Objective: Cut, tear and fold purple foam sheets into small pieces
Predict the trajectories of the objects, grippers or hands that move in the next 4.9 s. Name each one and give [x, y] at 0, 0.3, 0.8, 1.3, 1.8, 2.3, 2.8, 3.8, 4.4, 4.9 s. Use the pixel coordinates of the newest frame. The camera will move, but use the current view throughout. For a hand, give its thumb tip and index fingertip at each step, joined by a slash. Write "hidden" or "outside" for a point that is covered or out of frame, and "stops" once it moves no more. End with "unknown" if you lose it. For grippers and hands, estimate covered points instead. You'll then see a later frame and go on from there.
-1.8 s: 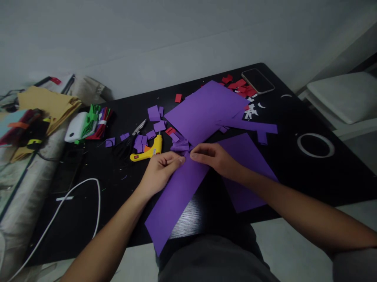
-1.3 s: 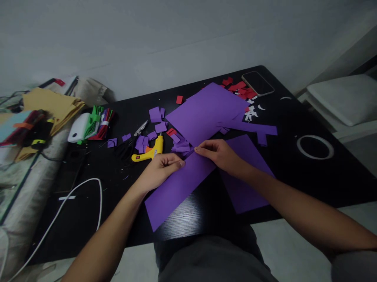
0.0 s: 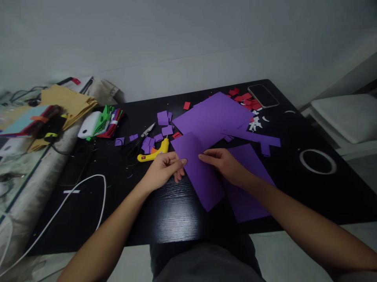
creased purple foam sheet: [198, 171] [198, 172] [197, 172] [201, 191] [185, 194] [187, 206] [194, 204] [189, 203] [187, 201] [191, 200]
left hand: [191, 162]/[183, 170] [192, 164]/[184, 173] [190, 165]/[182, 171] [189, 165]/[185, 168] [158, 174]/[155, 179] [174, 206]/[175, 193] [195, 215]/[194, 195] [178, 214]/[171, 192] stops
right hand: [197, 156]/[200, 162] [198, 154]/[199, 158] [198, 155]/[198, 158] [190, 176]/[192, 180] [218, 180]/[223, 186] [203, 207]/[192, 198] [209, 207]/[198, 193] [209, 193]/[202, 187] [200, 180]/[201, 184] [220, 173]/[222, 179]

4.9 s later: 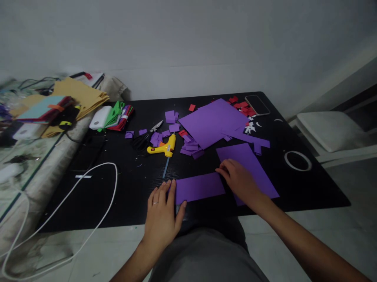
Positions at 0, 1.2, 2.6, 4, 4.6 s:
left hand: [182, 201]/[175, 181] [181, 201]/[175, 181] [169, 180]/[165, 192] [161, 180]/[155, 194] [162, 180]/[155, 194]
right hand: [219, 167]/[221, 171] [222, 168]/[223, 172] [205, 178]/[206, 181] [203, 181]/[201, 183] [200, 203]/[193, 191]

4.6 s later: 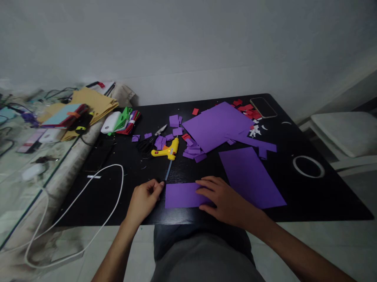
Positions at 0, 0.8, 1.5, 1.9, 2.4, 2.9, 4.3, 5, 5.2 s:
creased purple foam sheet: [193, 195] [193, 178] [192, 108] [193, 107] [195, 105] [200, 106] [185, 130] [189, 142] [176, 131]
left hand: [165, 182]/[158, 196] [180, 171]/[179, 166] [165, 107]/[162, 98] [161, 101]/[132, 77] [167, 115]/[160, 100] [167, 114]/[167, 109] [164, 117]/[164, 124] [172, 124]/[170, 125] [142, 108]/[140, 110]
right hand: [202, 207]/[194, 195] [207, 171]/[202, 172] [217, 101]/[218, 98] [232, 95]/[246, 68] [225, 108]/[230, 92] [225, 104]/[229, 87] [228, 109]/[226, 114] [209, 134]/[209, 137] [225, 127]/[227, 130]

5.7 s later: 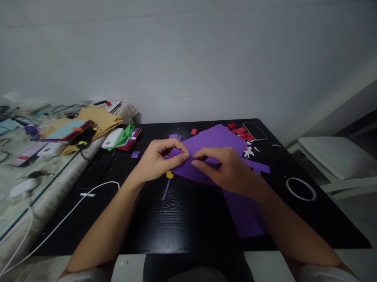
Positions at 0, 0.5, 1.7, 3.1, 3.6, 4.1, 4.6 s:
creased purple foam sheet: [191, 167] [199, 168] [204, 181] [204, 223] [203, 225] [207, 229] [206, 237]
left hand: [188, 155]/[187, 156] [174, 156]/[175, 159] [186, 147]/[182, 146] [198, 190]/[198, 192] [198, 190]/[198, 194] [198, 187]/[198, 190] [198, 185]/[196, 188]
right hand: [194, 164]/[191, 164] [202, 160]/[200, 164] [193, 162]/[189, 146] [201, 190]/[201, 191] [201, 191]/[201, 191] [200, 188]/[200, 189] [200, 185]/[200, 186]

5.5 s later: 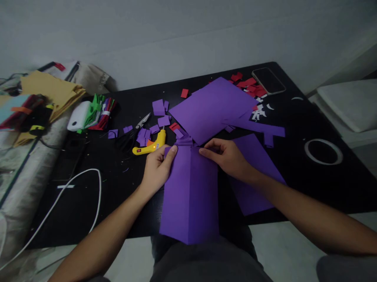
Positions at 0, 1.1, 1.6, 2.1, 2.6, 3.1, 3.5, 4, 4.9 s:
creased purple foam sheet: [190, 193] [190, 177] [195, 178] [197, 178] [197, 180] [191, 176] [189, 170] [192, 165] [189, 163]
left hand: [178, 147]/[171, 162] [176, 144]/[175, 153] [173, 146]/[174, 156] [173, 146]/[176, 152] [173, 146]/[176, 151] [172, 143]/[173, 152] [172, 141]/[168, 151] [174, 145]/[171, 159] [171, 143]/[170, 152]
right hand: [197, 150]/[202, 152] [199, 148]/[200, 151] [199, 147]/[199, 150] [199, 147]/[199, 149] [199, 147]/[199, 148] [200, 144]/[204, 150] [195, 155]/[201, 164] [200, 148]/[210, 161] [196, 154]/[207, 163]

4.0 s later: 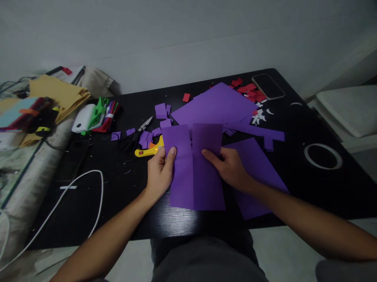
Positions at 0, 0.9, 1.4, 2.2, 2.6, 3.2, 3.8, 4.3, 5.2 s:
creased purple foam sheet: [193, 168] [191, 165] [193, 160] [193, 156] [193, 152] [193, 152] [169, 145] [197, 161] [197, 183]
left hand: [176, 148]/[173, 161] [173, 146]/[172, 155] [175, 150]/[172, 151] [176, 146]/[173, 158] [170, 148]/[166, 162] [170, 149]/[165, 163] [160, 144]/[158, 157] [194, 166]/[183, 172] [191, 165]/[196, 164]
right hand: [201, 151]/[211, 164] [198, 157]/[208, 166] [201, 152]/[211, 162] [198, 157]/[207, 163] [199, 156]/[207, 162] [200, 156]/[205, 160] [207, 145]/[211, 142] [211, 138]/[206, 137] [196, 163]/[202, 159]

